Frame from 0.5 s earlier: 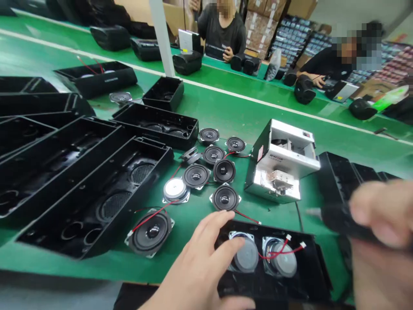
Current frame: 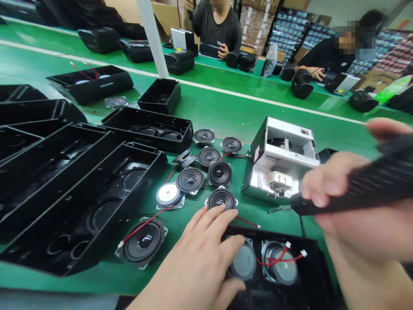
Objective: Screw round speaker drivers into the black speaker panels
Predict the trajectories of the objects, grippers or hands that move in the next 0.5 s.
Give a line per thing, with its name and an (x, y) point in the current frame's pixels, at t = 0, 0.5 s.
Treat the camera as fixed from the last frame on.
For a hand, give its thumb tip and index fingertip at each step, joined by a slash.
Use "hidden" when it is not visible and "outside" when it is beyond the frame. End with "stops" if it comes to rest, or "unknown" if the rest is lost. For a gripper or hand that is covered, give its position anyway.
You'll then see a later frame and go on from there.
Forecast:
black electric screwdriver: (361, 185) (342, 235)
left hand: (233, 274)/(243, 245) (237, 271)/(250, 253)

